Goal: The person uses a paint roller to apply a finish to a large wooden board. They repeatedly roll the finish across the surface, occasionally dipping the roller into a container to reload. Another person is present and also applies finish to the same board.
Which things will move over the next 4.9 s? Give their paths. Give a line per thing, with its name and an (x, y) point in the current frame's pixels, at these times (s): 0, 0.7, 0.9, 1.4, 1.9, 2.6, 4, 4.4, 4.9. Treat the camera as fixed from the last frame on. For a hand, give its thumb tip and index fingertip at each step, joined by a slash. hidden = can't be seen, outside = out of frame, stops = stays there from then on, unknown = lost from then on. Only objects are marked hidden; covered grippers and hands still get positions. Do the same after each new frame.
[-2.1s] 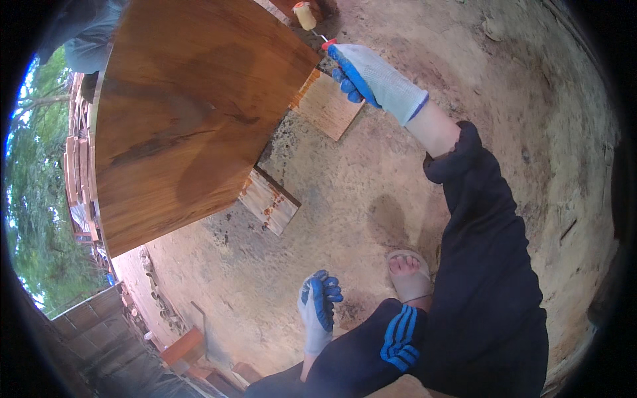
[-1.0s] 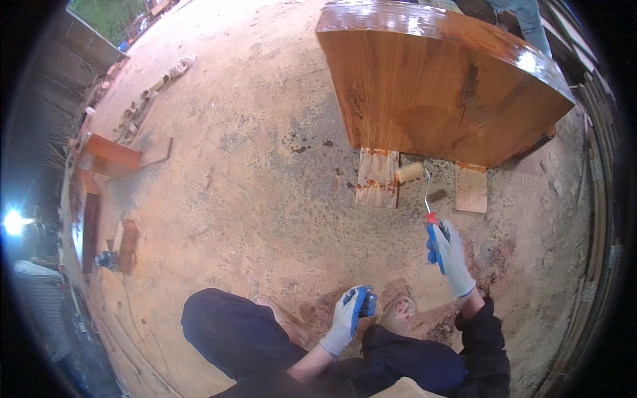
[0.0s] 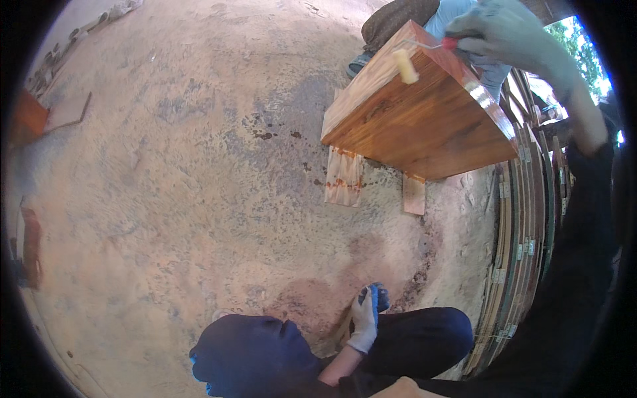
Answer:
small paint roller with red handle: (430, 47) (378, 87) (423, 62) (341, 111) (340, 121) (323, 134) (443, 177) (487, 173) (406, 172)
left hand: (371, 287)/(377, 286) (368, 286)/(375, 283) (366, 287)/(374, 283) (355, 291)/(363, 287) (356, 294)/(363, 289) (350, 294)/(355, 288) stops
right hand: (469, 44)/(462, 34) (410, 83)/(404, 74) (456, 59)/(450, 48) (351, 106)/(359, 100) (350, 111)/(354, 103) (332, 128)/(337, 125) (441, 192)/(444, 192) (473, 184)/(465, 184) (397, 186)/(392, 190)

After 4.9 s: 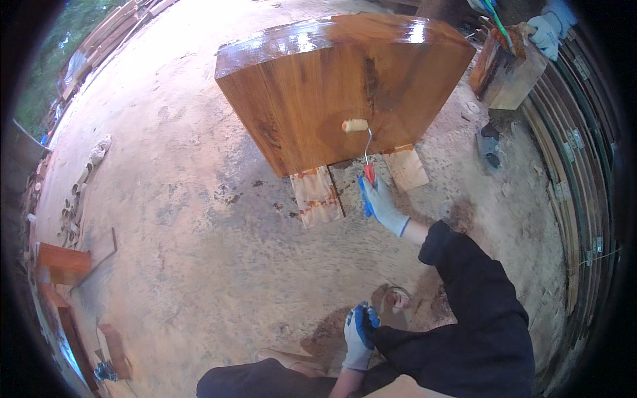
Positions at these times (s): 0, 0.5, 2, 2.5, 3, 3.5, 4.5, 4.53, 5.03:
small paint roller with red handle: (366, 157) (380, 126) (337, 169) (414, 107) (410, 111) (373, 154) (342, 198) (340, 198) (304, 221)
right hand: (362, 178)/(363, 183) (368, 150)/(370, 152) (340, 190)/(349, 187) (397, 132)/(403, 133) (400, 135)/(405, 140) (367, 173)/(375, 174) (349, 219)/(360, 215) (347, 221)/(357, 216) (322, 237)/(327, 226)

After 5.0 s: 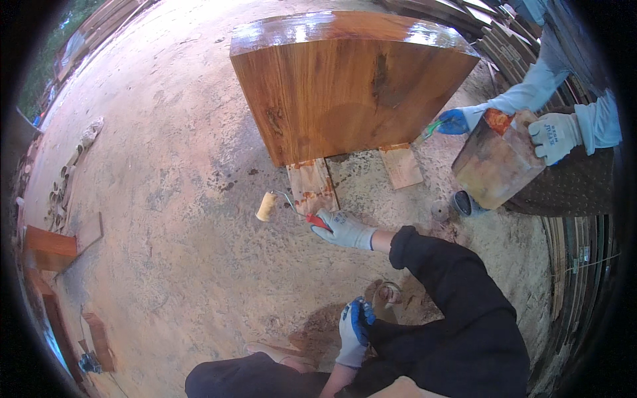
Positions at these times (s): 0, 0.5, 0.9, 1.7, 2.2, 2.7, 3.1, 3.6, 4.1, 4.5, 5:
small paint roller with red handle: (300, 212) (364, 113) (415, 13) (388, 7) (339, 17) (425, 28) (436, 28) (488, 56) (335, 207) (326, 218) (320, 246)
left hand: (354, 303)/(361, 299) (373, 295)/(377, 290) (338, 293)/(343, 289) (348, 292)/(353, 290) (356, 290)/(361, 288) (356, 291)/(360, 290) (360, 290)/(365, 288) (365, 290)/(368, 289) (367, 292)/(374, 289) (364, 294)/(371, 291) (368, 296)/(371, 290)
right hand: (317, 228)/(322, 218) (393, 148)/(388, 135) (437, 8)/(434, 8) (411, 8)/(405, 7) (371, 11)/(359, 11) (452, 29)/(443, 24) (464, 32)/(452, 27) (511, 64)/(504, 59) (366, 215)/(364, 204) (355, 232)/(353, 217) (346, 253)/(345, 245)

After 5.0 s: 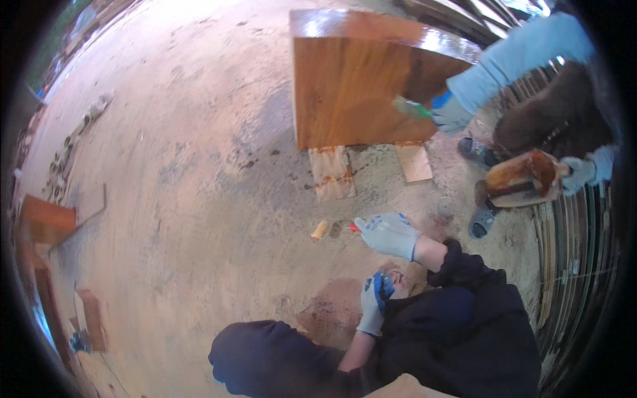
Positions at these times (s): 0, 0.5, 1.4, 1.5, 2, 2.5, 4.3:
small paint roller with red handle: (343, 226) (346, 230) (424, 122) (405, 142) (441, 130) (429, 151) (69, 343)
left hand: (380, 279)/(382, 273) (376, 280)/(383, 280) (365, 286)/(372, 285) (364, 287)/(369, 286) (364, 288)/(371, 286) (361, 288)/(369, 287) outside
right hand: (368, 233)/(366, 226) (367, 238)/(364, 229) (418, 151)/(429, 137) (400, 167)/(408, 152) (430, 155)/(440, 144) (425, 167)/(423, 162) unknown

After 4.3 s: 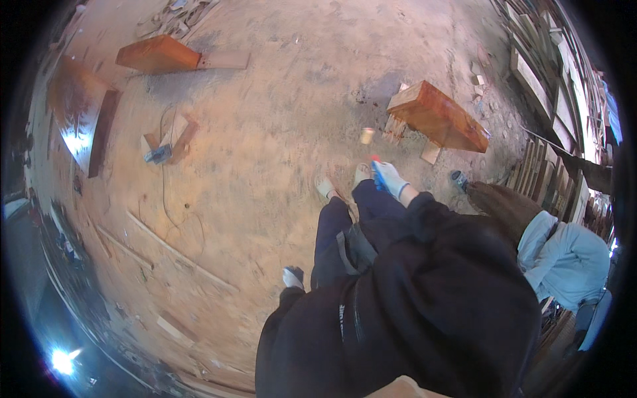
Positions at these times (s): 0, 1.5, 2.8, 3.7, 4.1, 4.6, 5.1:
small paint roller with red handle: (371, 151) (401, 59) (398, 95) outside outside outside outside
left hand: (295, 264)/(295, 267) outside (433, 24)/(441, 43) (425, 16)/(424, 18) (465, 20)/(467, 18) (455, 13)/(456, 15) outside
right hand: (373, 161)/(374, 171) (397, 56)/(395, 50) (402, 86)/(401, 86) outside outside outside outside

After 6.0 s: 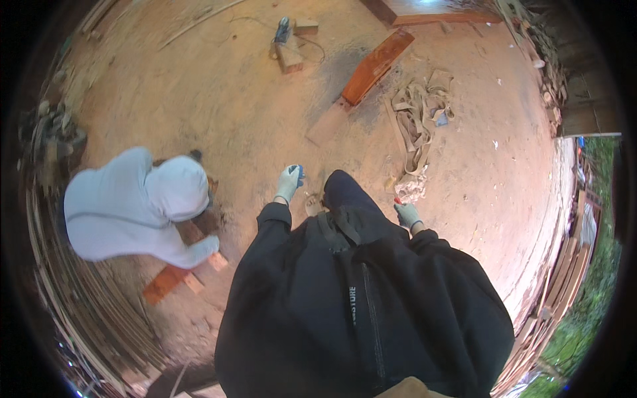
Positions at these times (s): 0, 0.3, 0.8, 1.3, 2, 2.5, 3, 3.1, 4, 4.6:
small paint roller with red handle: (395, 197) (387, 192) (308, 44) (294, 26) outside outside outside outside outside outside
left hand: (297, 169)/(300, 172) (292, 156)/(293, 159) (223, 94)/(223, 96) (196, 82)/(192, 84) (188, 4)/(187, 7) outside outside outside outside outside
right hand: (395, 205)/(398, 211) (382, 206)/(385, 203) (310, 50)/(314, 59) (290, 29)/(292, 35) outside outside outside outside outside outside

